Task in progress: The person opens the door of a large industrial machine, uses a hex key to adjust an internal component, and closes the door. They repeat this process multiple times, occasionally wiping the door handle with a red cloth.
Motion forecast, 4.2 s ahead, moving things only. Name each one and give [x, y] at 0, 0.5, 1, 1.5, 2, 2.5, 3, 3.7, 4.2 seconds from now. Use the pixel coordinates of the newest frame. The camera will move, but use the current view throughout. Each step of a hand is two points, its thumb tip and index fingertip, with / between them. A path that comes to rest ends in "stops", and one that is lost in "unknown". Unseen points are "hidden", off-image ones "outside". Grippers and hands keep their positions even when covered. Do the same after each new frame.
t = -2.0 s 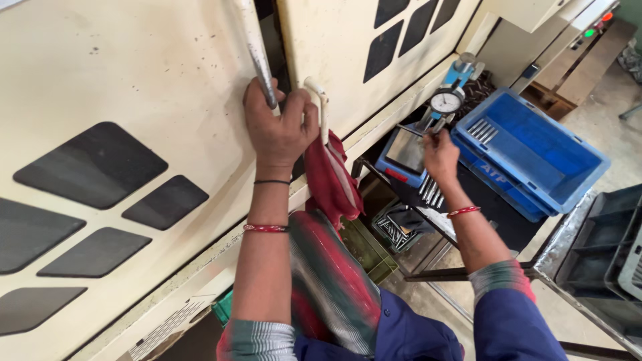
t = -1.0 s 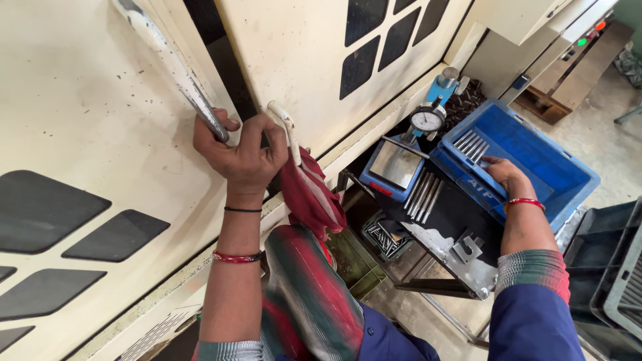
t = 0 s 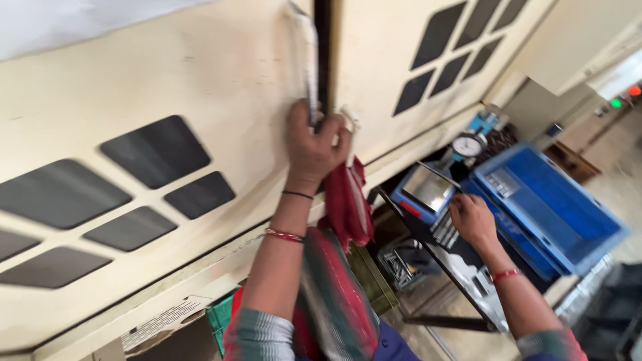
dark steel rod with flat end: [456, 231] [453, 223] [438, 197] [318, 115] [296, 113] [299, 115] [297, 118] stops
left hand: [339, 123]/[335, 123] [339, 124]/[334, 122] [331, 124]/[327, 118] [353, 21]/[340, 2] [360, 23]/[317, 35] outside/[319, 32] outside/[320, 31] outside/[321, 30] outside/[321, 33]
right hand: [451, 205]/[453, 199] [445, 211]/[456, 228] [414, 196]/[430, 211] [314, 83]/[298, 81] [287, 91]/[267, 82] [285, 99]/[275, 94] stops

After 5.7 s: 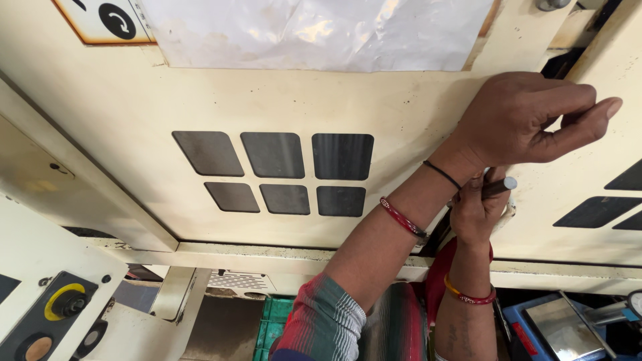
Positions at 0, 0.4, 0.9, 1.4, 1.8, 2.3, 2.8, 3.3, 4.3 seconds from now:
right hand: [476, 173]/[486, 145] [475, 172]/[473, 156] [476, 172]/[474, 156] [476, 172]/[471, 160] [475, 171]/[477, 150] [476, 173]/[472, 154] [475, 171]/[470, 161] [476, 173]/[475, 151] [475, 173]/[473, 150]

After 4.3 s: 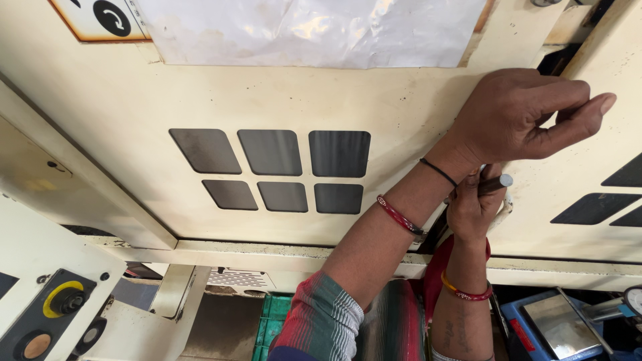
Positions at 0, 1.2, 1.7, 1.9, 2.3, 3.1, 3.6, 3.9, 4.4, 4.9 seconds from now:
right hand: [473, 169]/[471, 147] [472, 169]/[466, 163] [474, 168]/[470, 151] [474, 169]/[471, 149] [473, 170]/[469, 149] [473, 167]/[466, 157] [472, 167]/[469, 151] [473, 166]/[466, 166] [472, 167]/[468, 153] [472, 168]/[466, 159]

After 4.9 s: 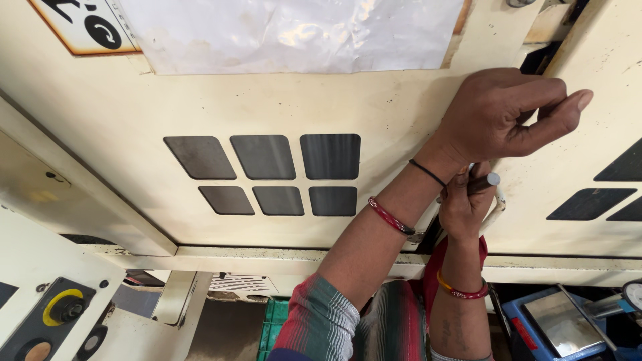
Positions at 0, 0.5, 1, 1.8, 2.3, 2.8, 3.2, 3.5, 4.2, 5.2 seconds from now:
right hand: [461, 167]/[456, 158] [462, 169]/[456, 163] [462, 167]/[460, 148] [461, 167]/[458, 149] [460, 167]/[456, 154] [460, 168]/[456, 151] [460, 168]/[460, 146] [460, 168]/[459, 147] [460, 170]/[456, 157] [461, 169]/[458, 152]

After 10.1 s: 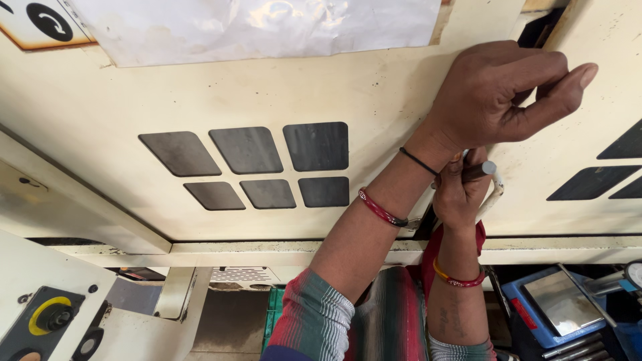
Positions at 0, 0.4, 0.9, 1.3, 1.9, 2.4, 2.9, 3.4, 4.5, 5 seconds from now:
right hand: [455, 157]/[451, 144] [455, 158]/[452, 142] [455, 157]/[450, 143] [455, 156]/[450, 146] [455, 156]/[455, 137] [456, 157]/[454, 141] [457, 154]/[455, 137] [456, 156]/[459, 130] [457, 157]/[454, 138] [457, 158]/[454, 135]

